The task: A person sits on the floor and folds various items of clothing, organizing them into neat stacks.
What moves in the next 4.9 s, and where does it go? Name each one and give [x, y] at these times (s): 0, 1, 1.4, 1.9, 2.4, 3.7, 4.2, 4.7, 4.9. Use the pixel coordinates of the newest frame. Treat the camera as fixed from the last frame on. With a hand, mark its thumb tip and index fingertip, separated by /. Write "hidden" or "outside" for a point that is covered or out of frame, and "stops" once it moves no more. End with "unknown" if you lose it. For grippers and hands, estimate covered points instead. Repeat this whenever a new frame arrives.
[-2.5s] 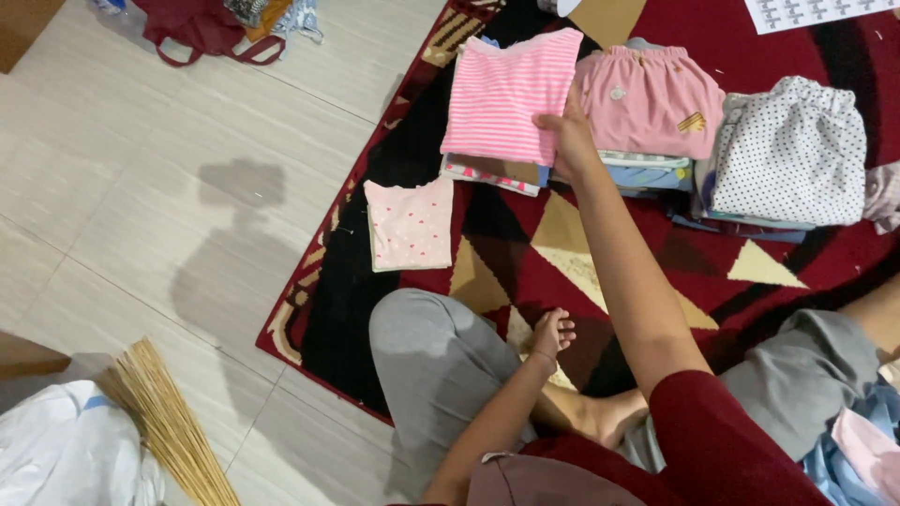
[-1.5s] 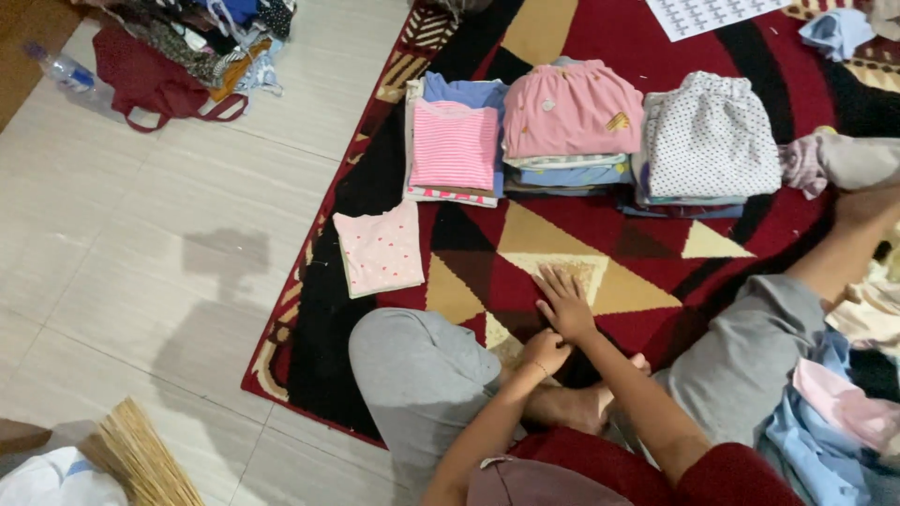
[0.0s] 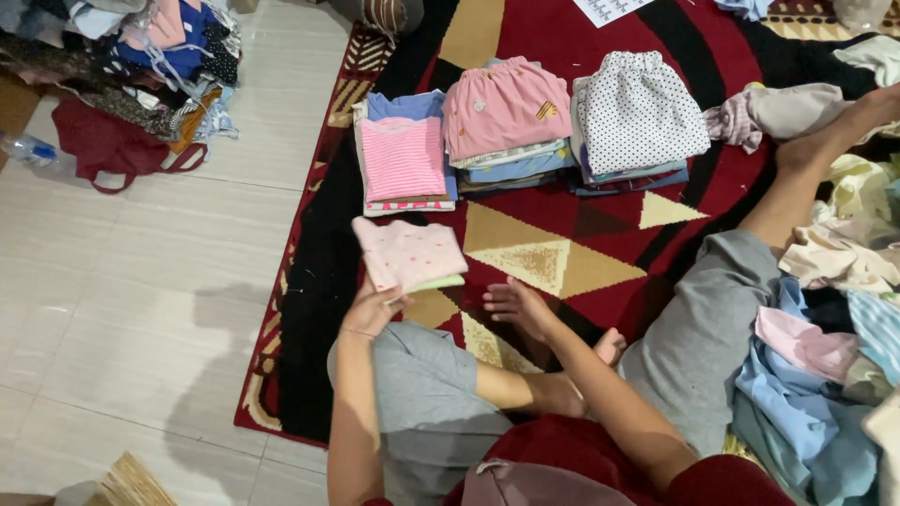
small folded stack with pale pink patterned top: [411, 254] [490, 254] [491, 254] [506, 244] stops
left hand: [402, 291]/[384, 259] [473, 271]/[464, 270] [481, 261]/[456, 258] [490, 254]/[471, 235] [497, 305]/[498, 311] [481, 363]/[462, 341] [428, 383]/[406, 358] [440, 342]/[428, 322] [465, 313]/[452, 302]
right hand: [509, 276]/[490, 288] [493, 248]/[500, 220] [513, 253]/[541, 239] [529, 239]/[541, 225] [566, 292]/[563, 297] [569, 360]/[568, 348] outside/[660, 469] outside/[618, 489] [588, 410]/[579, 389]

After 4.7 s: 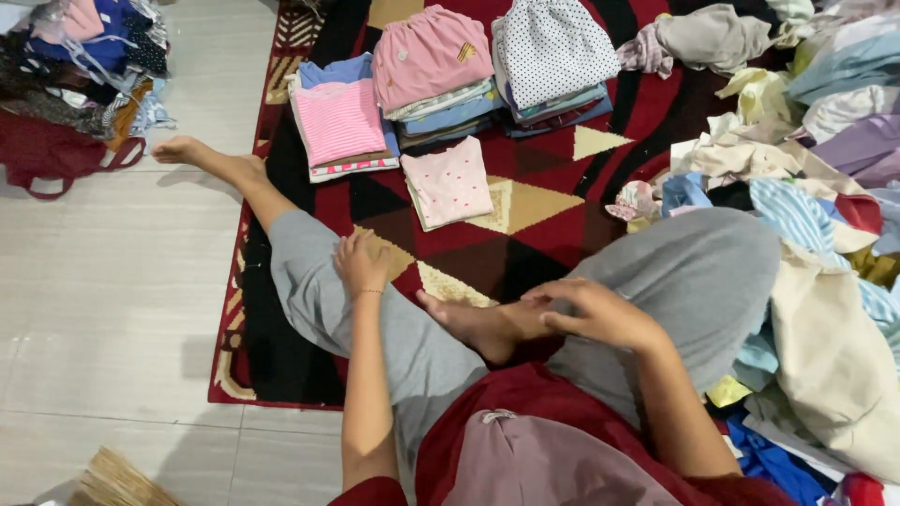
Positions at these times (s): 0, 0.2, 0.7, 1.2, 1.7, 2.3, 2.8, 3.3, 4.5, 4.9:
small folded stack with pale pink patterned top: [447, 184] [447, 184] [443, 194] [515, 173] [543, 150] [566, 130] [566, 130] [566, 130] [549, 152] [588, 133]
cream PLAY T-shirt: [766, 166] [766, 166] [766, 166] [766, 166] [766, 166] [766, 166] [766, 166] [740, 105] [434, 269] [433, 254]
black garment: [731, 197] [731, 197] [731, 197] [731, 197] [731, 197] [715, 191] [819, 192] [806, 207] stops
blue and white striped garment: [795, 221] [795, 221] [795, 221] [795, 221] [795, 221] [804, 263] [868, 309] [852, 284] stops
left hand: [386, 247]/[373, 233] [410, 228]/[398, 223] [437, 206]/[425, 209] [517, 186]/[498, 167] [512, 220]/[504, 203] [523, 249]/[528, 221] [525, 247]/[530, 219] [528, 244]/[525, 211] [440, 207]/[427, 192] [438, 211]/[434, 200]
right hand: [542, 315]/[528, 297] [509, 260]/[504, 251] [469, 198]/[482, 193] [539, 157]/[545, 147] [572, 154]/[592, 121] [726, 196]/[758, 158] [843, 179]/[867, 171] [748, 99]/[750, 103] [565, 146]/[574, 146] [620, 137]/[634, 129]

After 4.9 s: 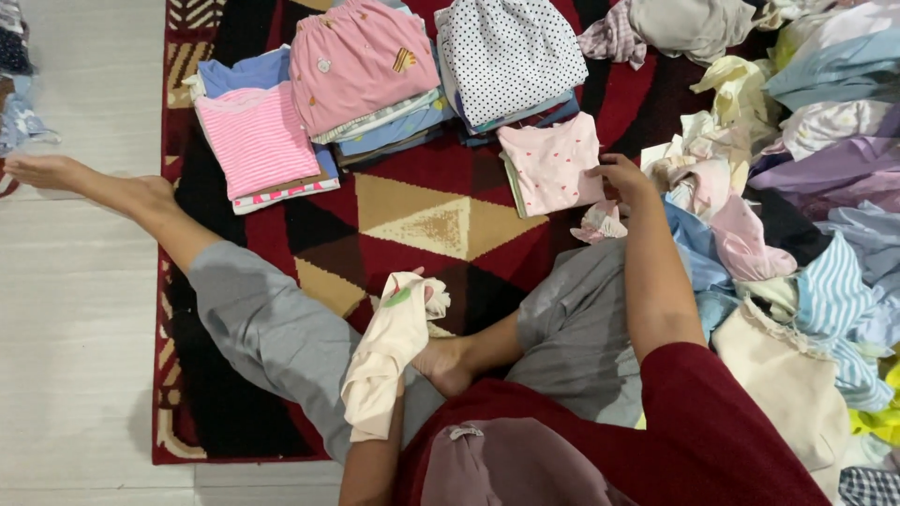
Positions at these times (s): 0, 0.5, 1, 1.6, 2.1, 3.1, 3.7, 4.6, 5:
small folded stack with pale pink patterned top: [553, 166] [538, 187] stops
cream PLAY T-shirt: [390, 346] [393, 321] [416, 288] [413, 284] [435, 268] [393, 308] [405, 285] [420, 288] [419, 282]
left hand: [388, 313]/[382, 290] [428, 288]/[423, 275] [389, 274]/[379, 255] [390, 278]/[374, 255] [344, 272]/[341, 271] [286, 270]/[263, 267] [332, 276]/[323, 277] [415, 333]/[417, 301] [419, 346]/[412, 310]
right hand: [588, 173]/[602, 157] [430, 315]/[417, 283] [473, 259]/[475, 258] [478, 244]/[477, 243] [538, 214]/[528, 212] [451, 331]/[441, 316] [488, 267]/[501, 254] [457, 321]/[426, 305] [459, 280]/[444, 261]

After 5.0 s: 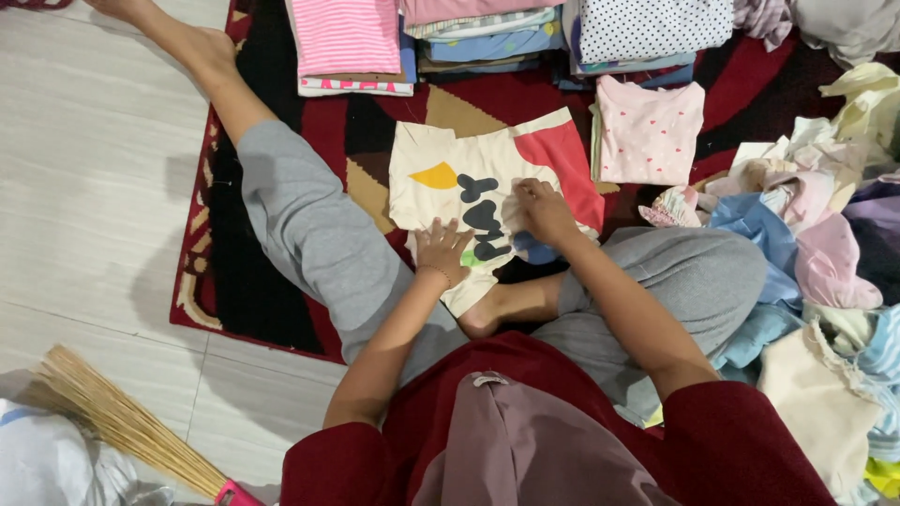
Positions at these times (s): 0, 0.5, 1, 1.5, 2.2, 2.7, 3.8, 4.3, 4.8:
cream PLAY T-shirt: [492, 201] [494, 200] [494, 199] [495, 198] [495, 201] [496, 201] [491, 207] [495, 205] [513, 126]
left hand: [469, 267]/[470, 231] [477, 242]/[451, 206] [472, 231]/[447, 199] [447, 205]/[453, 199] [448, 212]/[452, 213] [449, 215]/[452, 216] [420, 197]/[402, 189] [385, 162]/[381, 155] [346, 93]/[326, 63]
right hand: [525, 214]/[515, 190] [526, 219]/[517, 191] [525, 220]/[517, 191] [526, 219]/[517, 190] [528, 220]/[517, 191] [527, 221]/[517, 192] [562, 185]/[588, 156] [612, 151]/[626, 125] [691, 107]/[712, 65]

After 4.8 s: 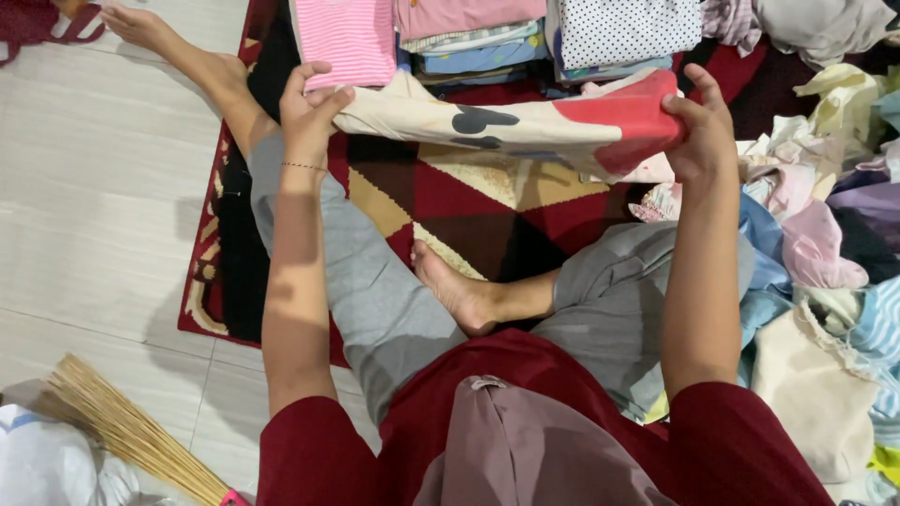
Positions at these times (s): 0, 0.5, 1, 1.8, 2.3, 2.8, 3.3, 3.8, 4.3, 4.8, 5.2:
cream PLAY T-shirt: [503, 126] [496, 118] [491, 123] [483, 164] [480, 170] [481, 170] [482, 165] [478, 162] [474, 168] [475, 187] [477, 192]
left hand: [346, 97]/[327, 69] [335, 76]/[297, 46] [349, 154]/[330, 113] [372, 219]/[360, 183] [406, 192]/[412, 176] [395, 189]/[395, 185] [439, 218]/[440, 215] [390, 131]/[375, 124] [406, 118]/[401, 96] [370, 180]/[373, 157] [378, 153]/[363, 143]
right hand: [672, 106]/[690, 67] [677, 77]/[715, 27] [629, 152]/[638, 122] [582, 212]/[582, 195] [570, 194]/[568, 183] [569, 193]/[571, 184] [536, 203]/[532, 202] [559, 158]/[558, 150] [545, 116]/[548, 108] [549, 193]/[555, 180] [566, 161]/[569, 135]

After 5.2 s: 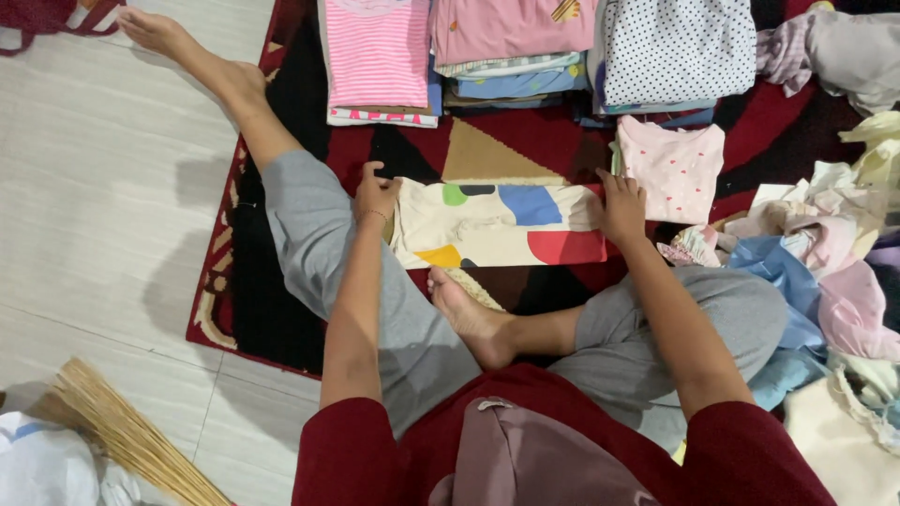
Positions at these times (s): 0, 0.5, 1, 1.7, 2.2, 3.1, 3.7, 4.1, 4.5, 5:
cream PLAY T-shirt: [496, 225] [506, 227] [500, 226] [498, 227] [496, 228] [498, 227] [455, 223] [451, 226] [444, 226] [518, 174]
left hand: [396, 179]/[381, 167] [441, 196]/[432, 188] [468, 228]/[461, 217] [392, 180]/[375, 169] [489, 227]/[469, 196] [498, 238]/[479, 206] [469, 218]/[462, 207] [429, 213]/[408, 199] [429, 232]/[431, 232] [457, 175]/[481, 177]
right hand: [593, 199]/[597, 172] [582, 233]/[584, 213] [594, 226]/[602, 223] [596, 197]/[602, 193] [493, 245]/[499, 210] [584, 224]/[597, 225] [553, 230]/[549, 231] [538, 238]/[537, 237] [478, 241]/[489, 242] [512, 246]/[513, 249]

